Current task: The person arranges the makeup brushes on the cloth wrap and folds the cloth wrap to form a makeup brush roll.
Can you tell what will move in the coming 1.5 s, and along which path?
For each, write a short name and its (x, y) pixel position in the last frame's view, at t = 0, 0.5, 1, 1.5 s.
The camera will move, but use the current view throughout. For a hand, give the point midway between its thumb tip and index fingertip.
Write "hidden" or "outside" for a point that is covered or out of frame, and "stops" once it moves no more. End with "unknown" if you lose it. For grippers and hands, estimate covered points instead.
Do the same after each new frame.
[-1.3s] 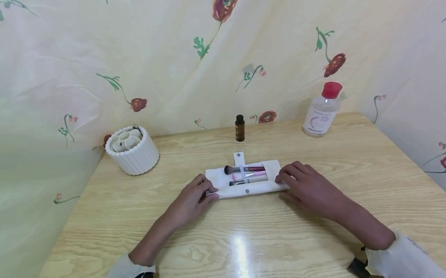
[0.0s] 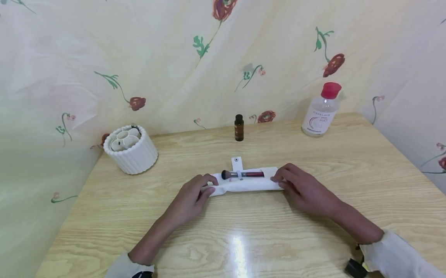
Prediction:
right hand: (285, 184) (282, 181) (250, 158) (248, 170)

